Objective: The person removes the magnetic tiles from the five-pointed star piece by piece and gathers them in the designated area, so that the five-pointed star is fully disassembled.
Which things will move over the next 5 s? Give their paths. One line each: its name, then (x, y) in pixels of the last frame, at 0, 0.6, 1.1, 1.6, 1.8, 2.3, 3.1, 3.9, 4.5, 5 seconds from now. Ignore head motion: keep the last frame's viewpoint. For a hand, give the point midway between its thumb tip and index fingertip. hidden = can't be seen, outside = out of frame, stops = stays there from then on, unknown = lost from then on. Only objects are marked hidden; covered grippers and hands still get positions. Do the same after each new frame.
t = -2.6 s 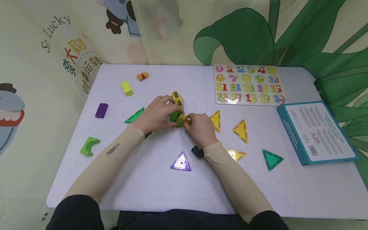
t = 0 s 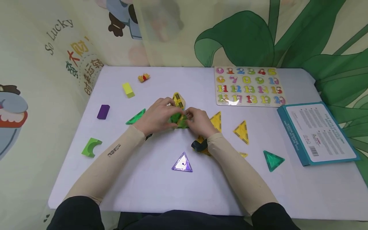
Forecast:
light green triangular magnetic tile: (183, 124) (183, 123) (185, 123) (185, 122) (186, 122) (188, 121) (191, 122) (188, 124) (174, 131) (165, 146)
yellow triangular magnetic tile: (181, 119) (181, 120) (182, 121) (182, 122) (182, 122) (184, 122) (187, 125) (187, 126) (167, 123) (143, 142)
green triangular magnetic tile: (175, 118) (175, 119) (178, 119) (178, 121) (178, 121) (179, 121) (182, 123) (181, 118) (180, 115) (180, 115)
yellow triangular magnetic tile: (179, 100) (179, 100) (179, 100) (179, 100) (179, 100) (179, 100) (185, 104) (188, 109) stops
left hand: (179, 120) (179, 121) (181, 122) (181, 122) (181, 123) (182, 123) (186, 125) (188, 126) (166, 122) (140, 136)
right hand: (184, 118) (184, 119) (188, 118) (188, 119) (188, 119) (188, 121) (190, 121) (192, 122) (175, 131) (164, 144)

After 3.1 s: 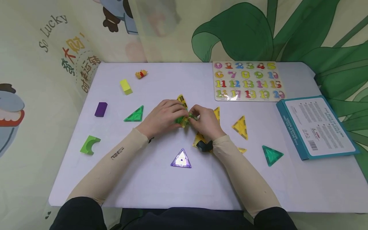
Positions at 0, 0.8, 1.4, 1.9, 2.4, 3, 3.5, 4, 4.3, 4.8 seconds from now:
light green triangular magnetic tile: (189, 118) (186, 120) (172, 128) (163, 143) (148, 159) (144, 163) stops
yellow triangular magnetic tile: (185, 121) (185, 123) (164, 120) (141, 140) (131, 140) hidden hidden (122, 139) stops
green triangular magnetic tile: hidden hidden (177, 118) (177, 118) (177, 118) (177, 118) (183, 115) (181, 114) stops
green triangular magnetic tile: (180, 119) (178, 115) stops
yellow triangular magnetic tile: (182, 101) (185, 106) (185, 106) (185, 106) (185, 106) (185, 106) (185, 106) (176, 107) stops
left hand: (184, 121) (186, 123) (163, 119) (138, 134) (126, 136) (164, 114) (177, 113) (173, 119) stops
right hand: (189, 117) (190, 119) (173, 128) (162, 141) (146, 155) (156, 147) (184, 121) (180, 117) stops

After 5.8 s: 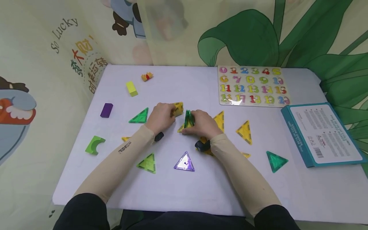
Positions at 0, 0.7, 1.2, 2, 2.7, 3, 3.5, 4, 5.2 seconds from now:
green triangular magnetic tile: (191, 119) (191, 119) (191, 117) (191, 114) (194, 102) stops
green triangular magnetic tile: (187, 119) (188, 118) (184, 118) (175, 121) (167, 123) (164, 122) (118, 119) (121, 122) (117, 124)
yellow triangular magnetic tile: (183, 128) (185, 130) (178, 134) (178, 134) (178, 134) (168, 135) (174, 134) (179, 134) (180, 137)
green triangular magnetic tile: hidden (169, 108) (169, 108) (169, 108) (169, 108) (169, 108) (169, 108) (169, 108) (171, 118)
left hand: (174, 114) (182, 121) (182, 125) (174, 128) (168, 129) (165, 128) (116, 117) (115, 121) (172, 108)
right hand: (185, 123) (186, 125) (190, 120) (188, 119) (186, 114) (175, 133) (177, 133) (180, 130) (183, 126)

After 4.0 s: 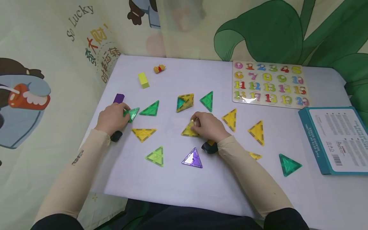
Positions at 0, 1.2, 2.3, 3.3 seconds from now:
yellow triangular magnetic tile: (184, 98) (184, 101) (171, 106) (166, 105)
green triangular magnetic tile: (180, 103) (182, 113) (175, 118) (173, 118)
left hand: (127, 113) (183, 103) (170, 113) (166, 113)
right hand: (190, 125) (194, 122) (189, 106) (174, 115)

